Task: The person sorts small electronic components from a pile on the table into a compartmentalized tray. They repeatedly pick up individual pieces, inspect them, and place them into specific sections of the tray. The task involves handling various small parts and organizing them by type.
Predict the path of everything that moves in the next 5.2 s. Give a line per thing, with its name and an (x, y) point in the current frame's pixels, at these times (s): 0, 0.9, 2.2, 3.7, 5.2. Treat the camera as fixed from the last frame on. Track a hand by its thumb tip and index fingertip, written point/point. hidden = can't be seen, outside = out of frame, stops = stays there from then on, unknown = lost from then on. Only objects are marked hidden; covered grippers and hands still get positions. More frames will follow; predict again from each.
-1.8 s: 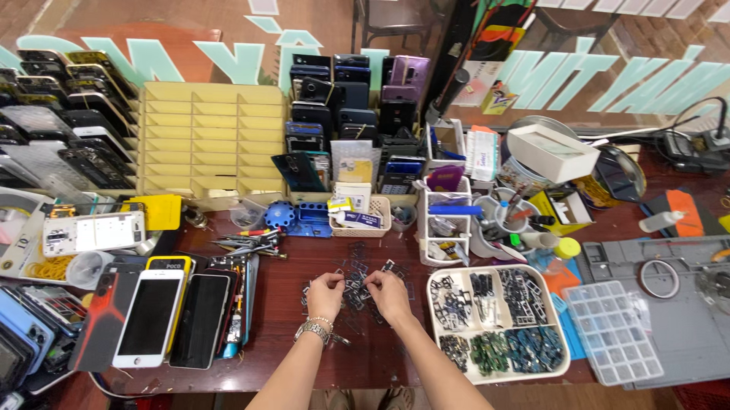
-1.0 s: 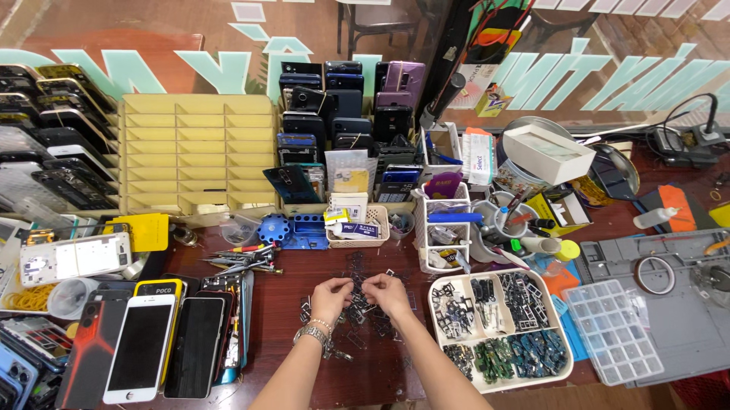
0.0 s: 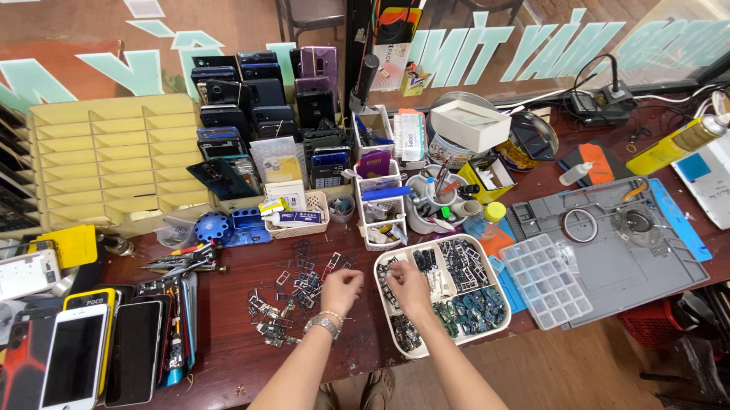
dark SIM card tray: hidden (340, 276) (359, 264) (476, 253) hidden
left hand: (361, 277)/(362, 275) (328, 281)/(329, 278) (355, 268)/(351, 268) (449, 258)/(447, 256) (326, 269)/(330, 269)
right hand: (388, 277)/(392, 267) (346, 279)/(345, 277) (364, 266)/(362, 264) (479, 259)/(475, 256) (354, 277)/(352, 274)

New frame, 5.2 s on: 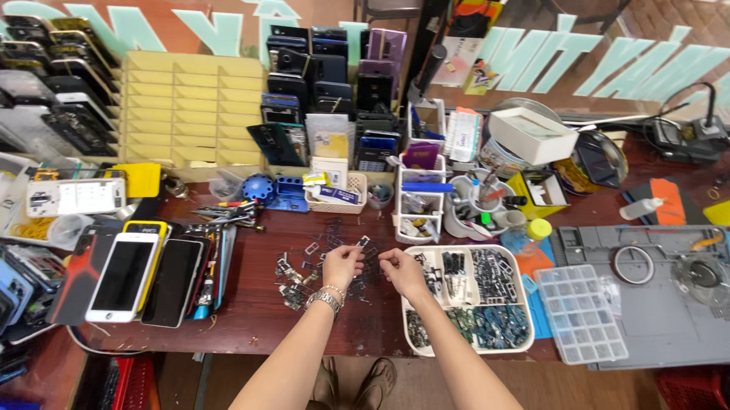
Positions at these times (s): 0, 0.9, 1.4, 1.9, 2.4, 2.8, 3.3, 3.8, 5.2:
small silver metal bracket: hidden (309, 258) (335, 248) (407, 268) (408, 262) hidden hidden hidden hidden
small black phone component: hidden hidden hidden hidden hidden hidden hidden (304, 241) (425, 262)
left hand: (357, 249)/(361, 250) (289, 255)/(284, 251) (330, 249)/(331, 244) (401, 267)/(402, 265) (392, 265)/(394, 263) (335, 251)/(335, 249) (296, 250)/(294, 239) (301, 247)/(296, 243) (420, 274)/(418, 269)
right hand: (382, 262)/(381, 260) (312, 259)/(313, 254) (337, 245)/(337, 243) (412, 268)/(411, 264) (409, 259)/(409, 256) (350, 251)/(352, 248) (311, 247)/(309, 234) (313, 245)/(314, 238) (432, 265)/(432, 257)

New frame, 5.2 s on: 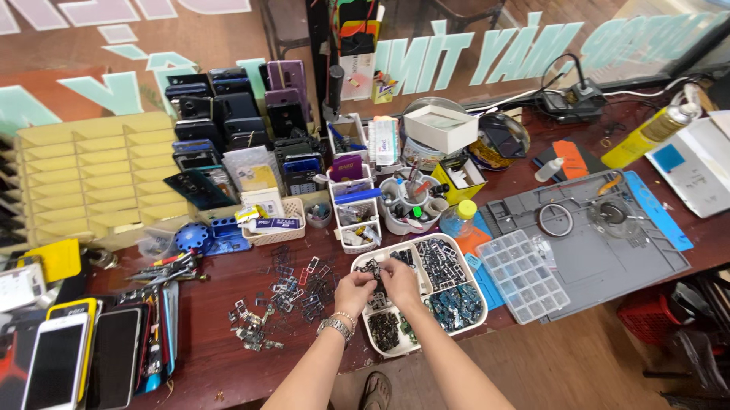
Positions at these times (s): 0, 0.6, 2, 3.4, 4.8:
small metal phone part: hidden hidden (321, 290) (409, 274) (365, 263)
left hand: (374, 282)/(372, 278) (325, 281)/(327, 278) (305, 278)/(294, 272) (404, 281)/(403, 275) (357, 268)/(358, 263)
right hand: (382, 271)/(381, 263) (341, 276)/(342, 268) (322, 291)/(328, 289) (416, 279)/(415, 273) (372, 266)/(374, 259)

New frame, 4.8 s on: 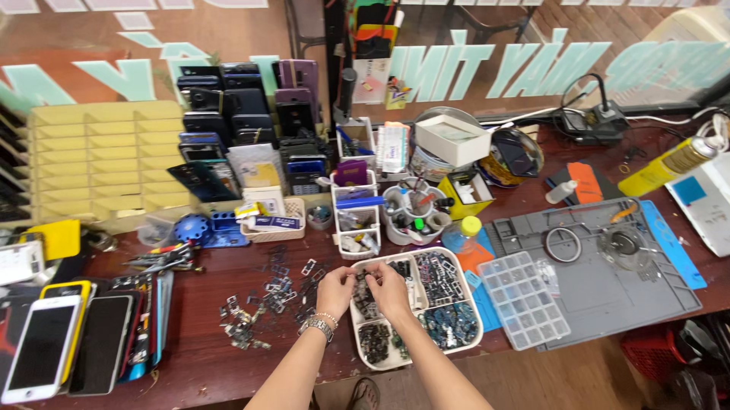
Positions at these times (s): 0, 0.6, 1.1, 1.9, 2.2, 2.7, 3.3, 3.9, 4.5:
dark SIM card tray: hidden hidden (325, 297) (330, 292) (331, 287) (376, 293) (404, 288) (447, 279) hidden
left hand: (352, 277)/(353, 272) (301, 291)/(301, 288) (307, 289)/(307, 288) (314, 286)/(312, 284) (323, 282)/(324, 281) (365, 294)/(365, 291) (398, 284)/(399, 282) (429, 286)/(429, 278) (403, 280)/(407, 277)
right hand: (367, 277)/(369, 269) (326, 305)/(337, 299) (326, 296)/(331, 301) (334, 294)/(343, 298) (337, 289)/(342, 285) (381, 297)/(382, 295) (409, 294)/(409, 286) (453, 285)/(456, 278) (413, 281)/(412, 277)

